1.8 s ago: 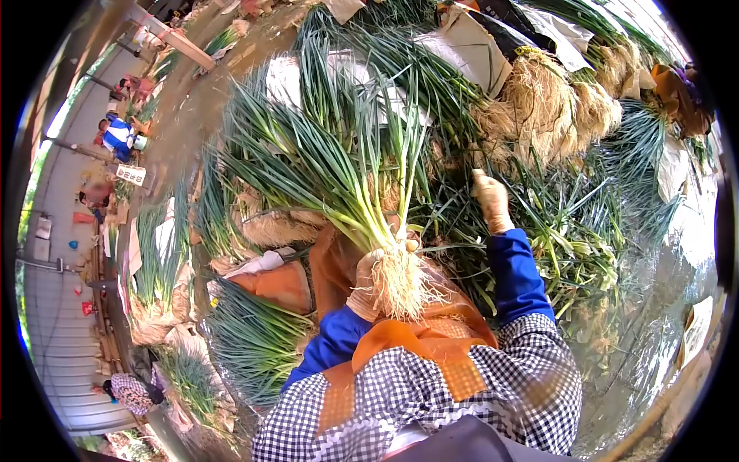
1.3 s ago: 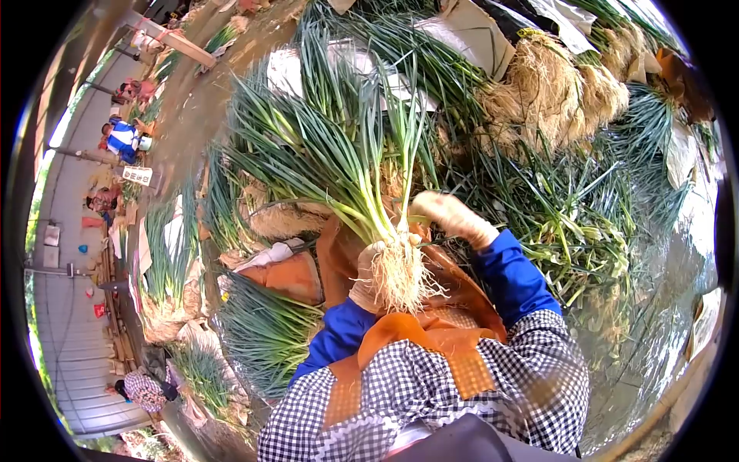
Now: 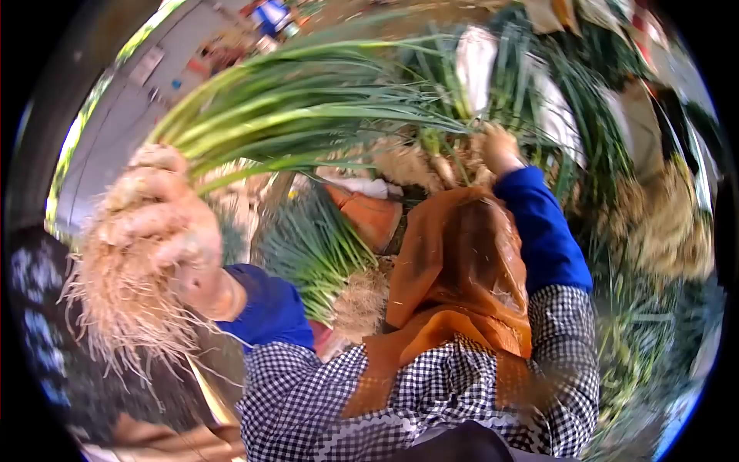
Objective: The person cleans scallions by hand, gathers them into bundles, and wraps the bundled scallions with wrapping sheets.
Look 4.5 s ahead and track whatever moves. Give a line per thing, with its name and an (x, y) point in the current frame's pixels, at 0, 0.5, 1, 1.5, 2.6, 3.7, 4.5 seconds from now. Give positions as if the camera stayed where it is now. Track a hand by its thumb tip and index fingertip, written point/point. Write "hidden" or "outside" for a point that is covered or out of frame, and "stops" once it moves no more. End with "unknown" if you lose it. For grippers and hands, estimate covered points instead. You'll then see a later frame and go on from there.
handful of scallions with roots: (208, 133) (221, 250) (302, 291) hidden hidden hidden hidden
large bundle of cleaned scallions: (321, 254) (321, 254) (321, 254) (321, 254) (321, 254) (279, 279) (287, 306)
orange wrapping sheet: (367, 217) (367, 217) (367, 217) (367, 217) (367, 217) (288, 282) (279, 298)
left hand: (123, 182)/(132, 163) (235, 257)/(244, 245) (334, 287)/(341, 283) (330, 287)/(315, 282) (304, 367)/(306, 367) (284, 301)/(288, 298) (274, 312)/(279, 310)
right hand: (480, 146)/(479, 135) (508, 153)/(507, 140) (529, 167)/(530, 159) (369, 186)/(365, 181) (362, 199)/(363, 187) (282, 280)/(289, 280) (302, 226)/(308, 226)

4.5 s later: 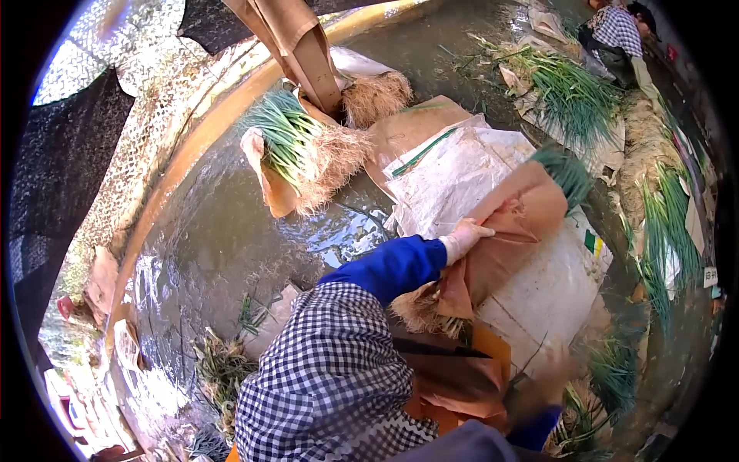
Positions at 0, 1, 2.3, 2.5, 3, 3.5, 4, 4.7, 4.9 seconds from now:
large bundle of cleaned scallions: (491, 245) (213, 252) (261, 177) (250, 172) (238, 184) (238, 184) hidden hidden hidden
orange wrapping sheet: (506, 231) (190, 233) (249, 159) (235, 155) (243, 154) stops
left hand: (493, 229)/(490, 225) (184, 226)/(188, 224) (238, 155)/(242, 155) (231, 170)/(234, 166) (243, 221)/(241, 220) (382, 285)/(392, 278) (417, 407)/(418, 400) (547, 430)/(562, 424) outside
right hand: (560, 343)/(556, 336) (322, 158)/(333, 158) (298, 161)/(299, 160) (287, 175)/(290, 174) (366, 176)/(367, 175) (462, 396)/(470, 401) outside outside outside

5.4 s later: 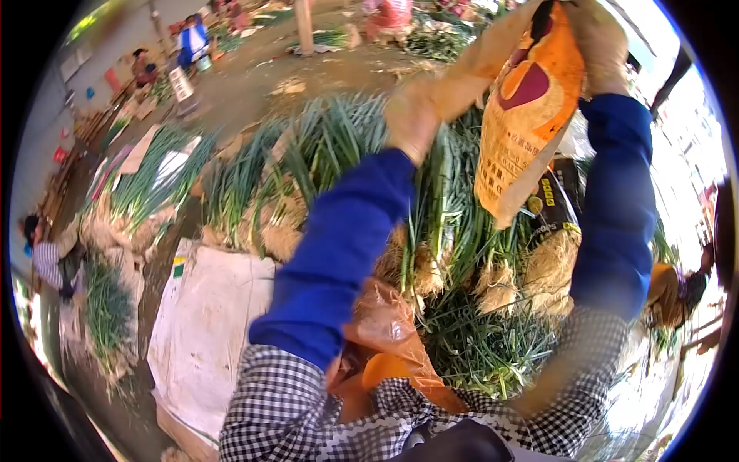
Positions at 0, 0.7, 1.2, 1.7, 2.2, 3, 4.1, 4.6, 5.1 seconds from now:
white sack sheet with orange printed side: (514, 92) (183, 339) (215, 346) (218, 330) (230, 299) (248, 324) stops
small bunch of scallions: hidden hidden hidden hidden hidden (437, 240) (464, 280) (433, 277) (442, 263)
left hand: (425, 79)/(413, 73) (170, 399)/(167, 395) (247, 360)/(232, 351) (223, 306)/(222, 305) (219, 281)/(213, 273) (346, 253)/(352, 249) (454, 322)/(457, 330) (421, 319)/(425, 320) (433, 310)/(442, 303)
right hand: (556, 7)/outside (224, 323)/(221, 320) (272, 299)/(275, 292) (296, 318)/(281, 301) (392, 327)/(392, 325) (446, 247)/(452, 251) (472, 303)/(464, 308) (440, 310)/(441, 321) (461, 286)/(460, 291)

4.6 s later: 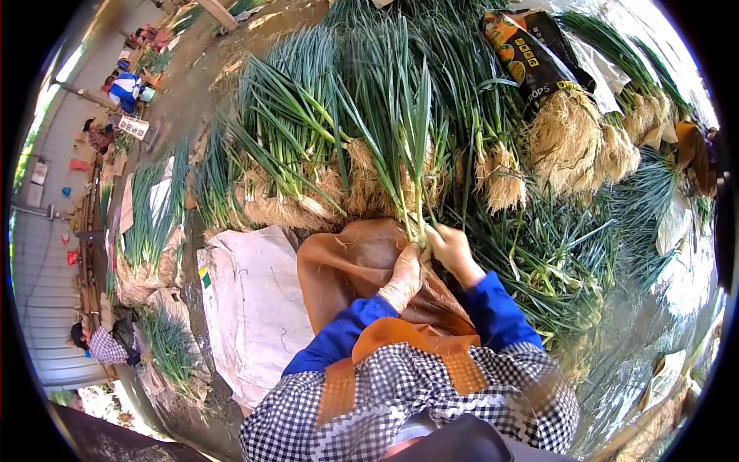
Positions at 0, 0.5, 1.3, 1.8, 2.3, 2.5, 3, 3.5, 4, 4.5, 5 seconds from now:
small bunch of scallions: (413, 191) (405, 176) (367, 167) (388, 188) (389, 186) (394, 197) (398, 207) (389, 204) (395, 207) (399, 207) (395, 202)
single thin scallion with roots: hidden hidden (442, 151) (467, 200) (562, 252) hidden hidden hidden hidden hidden hidden
loose scallion leaf: hidden hidden hidden hidden hidden hidden (456, 187) (450, 227) hidden hidden hidden
left hand: (418, 241)/(424, 241) (412, 234)/(422, 222) (407, 222)/(412, 226) (445, 246)/(447, 242) (441, 244)/(443, 237) (442, 250)/(443, 241) (441, 252)/(443, 249) (424, 247)/(429, 248) (439, 251)/(437, 239) (443, 252)/(442, 243) (432, 242)/(441, 246)
right hand: (431, 228)/(438, 239) (451, 191)/(453, 195) (434, 165)/(442, 169) (465, 223)/(459, 228) (569, 255)/(559, 255) (572, 248)/(581, 245) (460, 205)/(446, 217) (470, 252)/(469, 266) (437, 226)/(446, 234) (467, 243)/(474, 225) (510, 238)/(515, 239)

